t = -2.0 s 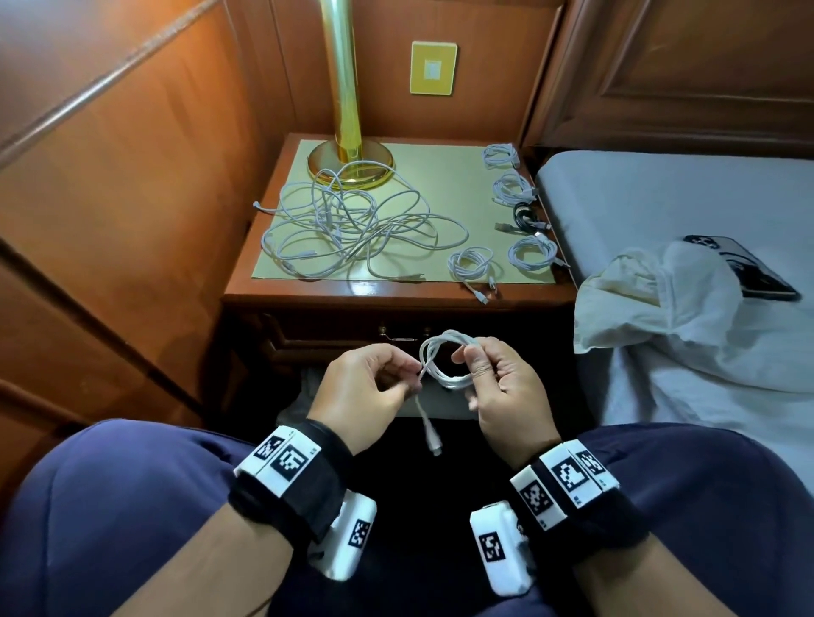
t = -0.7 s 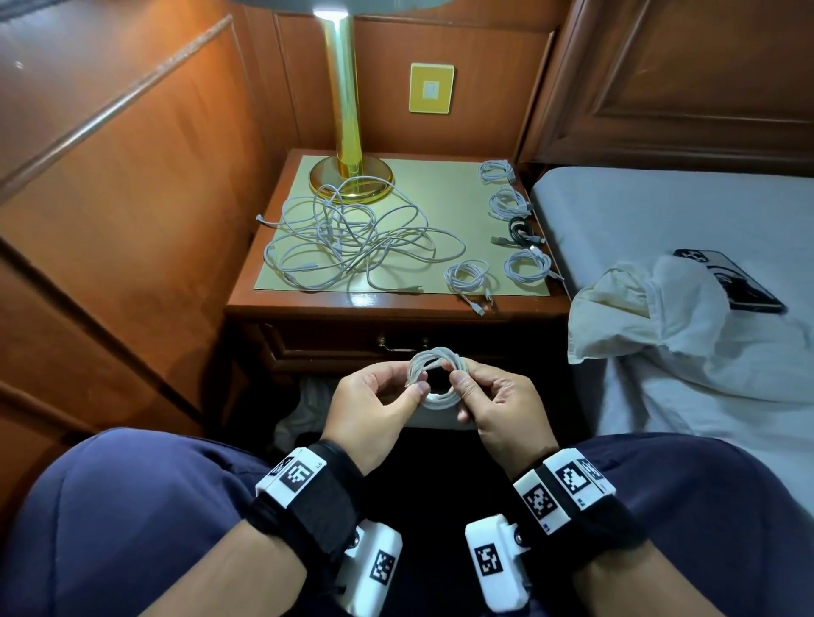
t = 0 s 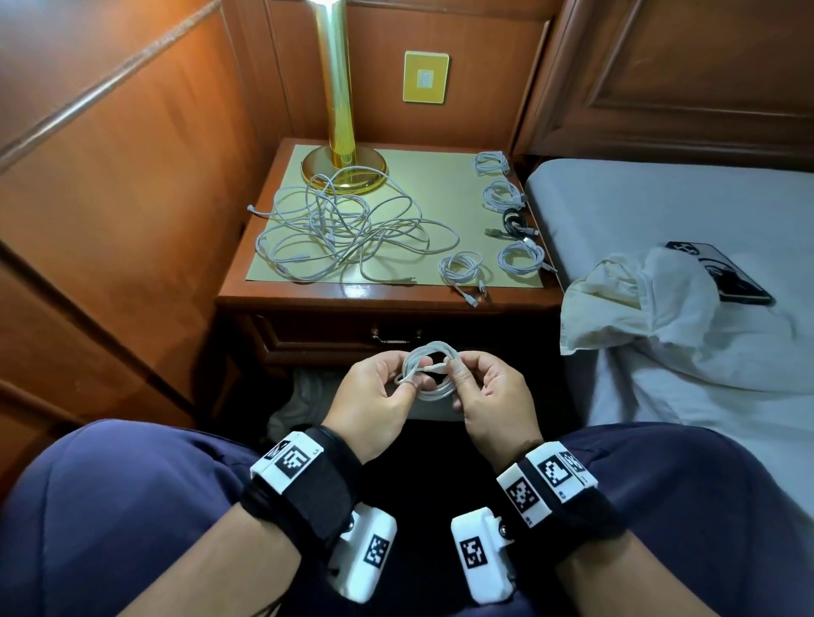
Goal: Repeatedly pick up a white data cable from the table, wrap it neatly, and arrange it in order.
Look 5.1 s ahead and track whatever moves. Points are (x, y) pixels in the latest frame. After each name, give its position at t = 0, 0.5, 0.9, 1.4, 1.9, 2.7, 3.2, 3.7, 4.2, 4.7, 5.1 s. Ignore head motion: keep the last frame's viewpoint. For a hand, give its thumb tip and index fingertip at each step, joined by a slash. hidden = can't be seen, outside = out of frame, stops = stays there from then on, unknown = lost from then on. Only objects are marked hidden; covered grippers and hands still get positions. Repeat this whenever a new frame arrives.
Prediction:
white data cable: (430, 370) (422, 372) (414, 345) (395, 198) (420, 158) (470, 194) (494, 211) (470, 213) (455, 227) (442, 226) hidden
tangle of white cables: (340, 229) (340, 229) (340, 229) (340, 229) (340, 229) (340, 229) (340, 229) (336, 218) (319, 214) (321, 207) (316, 193)
left hand: (420, 373)/(433, 365) (410, 367)/(423, 371) (400, 343)/(417, 349) (403, 210)/(401, 213) (391, 195)/(401, 192) (463, 221)/(445, 221) (442, 246)/(442, 248) (416, 257)/(414, 235) (369, 256)/(360, 255) (376, 249)/(364, 249) (391, 245)/(385, 242)
right hand: (452, 360)/(444, 365) (442, 364)/(436, 378) (433, 338)/(426, 350) (415, 197)/(410, 205) (436, 162)/(433, 172) (485, 195)/(487, 195) (503, 213)/(504, 219) (480, 210)/(491, 208) (468, 220)/(477, 220) (465, 216)/(467, 210) (406, 207)/(405, 207)

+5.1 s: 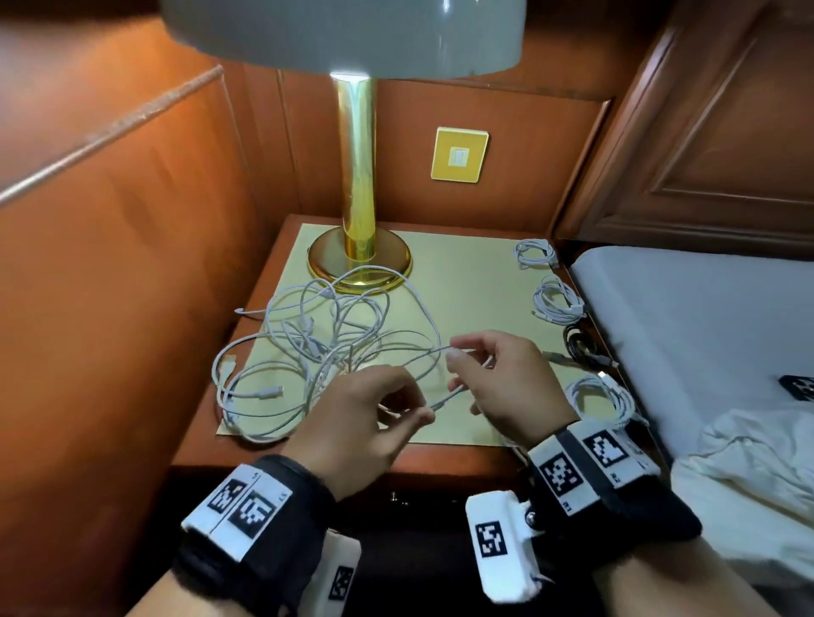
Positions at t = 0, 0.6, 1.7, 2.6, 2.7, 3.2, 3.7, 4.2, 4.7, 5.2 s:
off-white data cable: hidden hidden (297, 407) (286, 397) (285, 398) (301, 392) (329, 401) (351, 380) (367, 389) (200, 457)
left hand: (431, 412)/(423, 409) (238, 394)/(236, 380) (224, 384)/(236, 394) (206, 333)/(207, 318) (203, 330)/(205, 316) (215, 347)/(215, 328) (265, 339)/(266, 315) (324, 381)/(315, 360) (364, 432)/(364, 393) (200, 412)/(239, 444)
right hand: (451, 346)/(447, 341) (415, 345)/(439, 292) (414, 337)/(495, 284) (399, 338)/(457, 284) (399, 343)/(442, 304) (398, 340)/(422, 317) (339, 370)/(352, 323) (403, 305)/(420, 340) (394, 305)/(399, 336) (368, 455)/(362, 414)

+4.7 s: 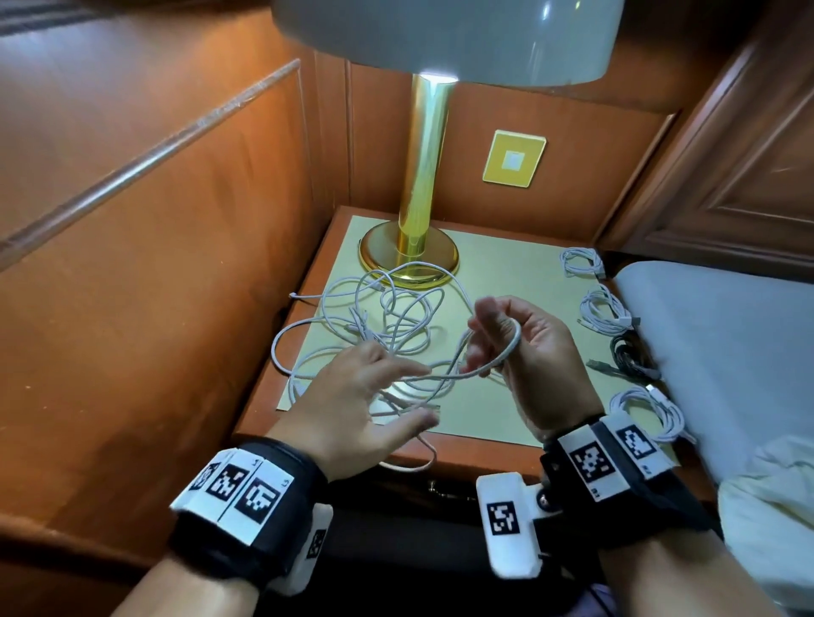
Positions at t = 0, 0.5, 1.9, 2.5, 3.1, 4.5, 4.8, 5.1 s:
off-white data cable: (439, 378) (301, 424) outside outside outside outside outside outside
left hand: (433, 418)/(428, 382) (309, 382)/(330, 416) outside outside/(484, 563) (504, 616)/outside outside outside outside
right hand: (478, 300)/(473, 330) (456, 438)/(444, 400) outside outside outside outside outside outside

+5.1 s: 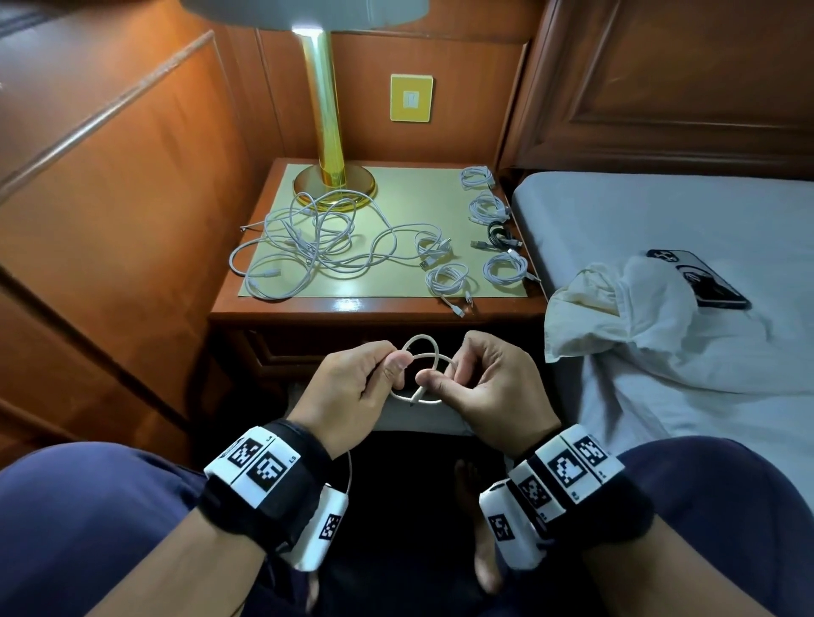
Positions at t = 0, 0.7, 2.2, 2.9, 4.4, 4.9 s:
off-white data cable: (421, 371) (425, 376) (418, 365) (426, 388) (435, 372) (427, 384)
left hand: (402, 350)/(392, 387) (406, 356)/(392, 393) (398, 361)/(404, 370) (401, 360)/(403, 386) (420, 388)/(425, 395) (388, 349)/(401, 352)
right hand: (419, 376)/(461, 385) (436, 360)/(435, 359) (439, 360)/(437, 385) (449, 349)/(449, 382) (438, 358)/(439, 386) (436, 341)/(460, 377)

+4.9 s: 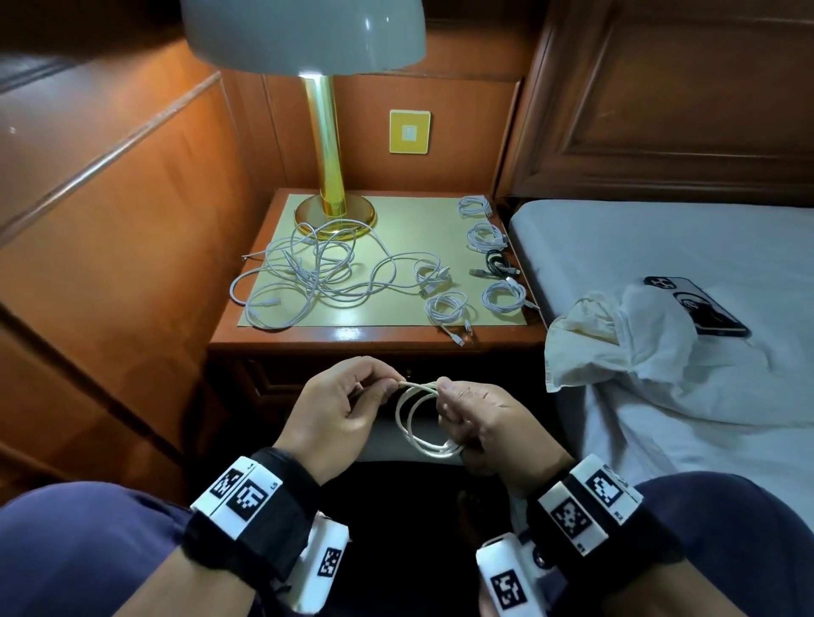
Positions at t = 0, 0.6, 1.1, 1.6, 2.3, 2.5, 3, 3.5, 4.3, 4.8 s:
off-white data cable: (427, 420) (428, 406) (431, 404) (423, 404) (426, 412) (423, 407) (432, 402) (417, 395) (509, 336) (455, 385)
left hand: (387, 383)/(401, 386) (375, 366)/(360, 358) (410, 404)/(406, 388) (414, 408)/(412, 410) (410, 406)/(412, 364) (411, 401)/(415, 382) (412, 393)/(427, 385) (409, 400)/(412, 384) (365, 372)/(378, 364) (421, 451)/(431, 451)
right hand: (436, 376)/(460, 412) (459, 367)/(473, 411) (456, 369)/(475, 407) (450, 368)/(451, 408) (442, 385)/(437, 419) (443, 381)/(439, 415) (447, 372)/(446, 404) (438, 378)/(438, 403) (545, 317)/(530, 343) (470, 360)/(467, 393)

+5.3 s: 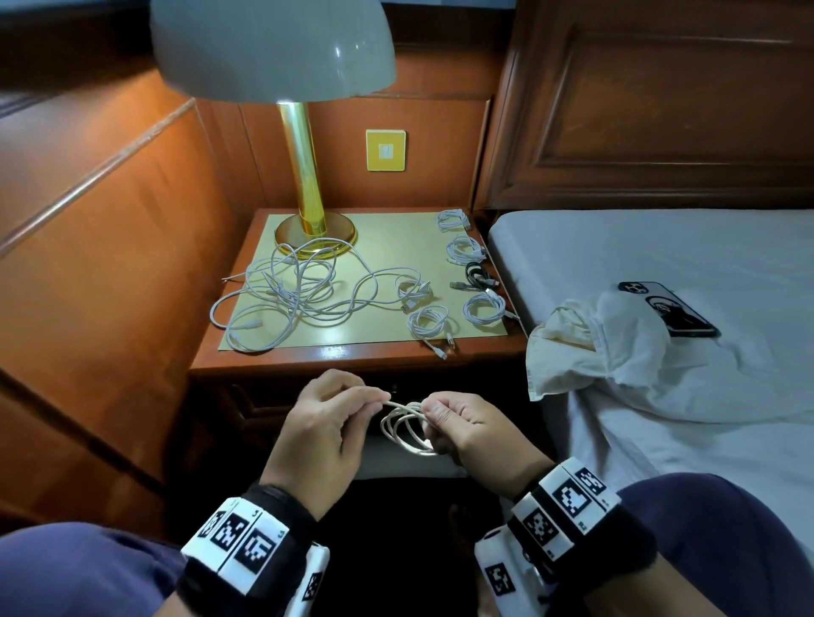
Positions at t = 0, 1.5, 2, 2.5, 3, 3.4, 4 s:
off-white data cable: (408, 426) (403, 414) (402, 414) (390, 422) (394, 421) (401, 407) (398, 403)
left hand: (374, 402)/(387, 399) (395, 427)/(404, 400) (401, 417)/(389, 420) (393, 427)/(383, 419) (392, 425)/(401, 425) (393, 414)/(403, 409) (390, 418)/(397, 414)
right hand: (425, 401)/(435, 440) (424, 386)/(423, 424) (423, 385)/(421, 428) (411, 398)/(411, 436) (409, 392)/(409, 428) (409, 404)/(416, 378) (412, 392)/(410, 386)

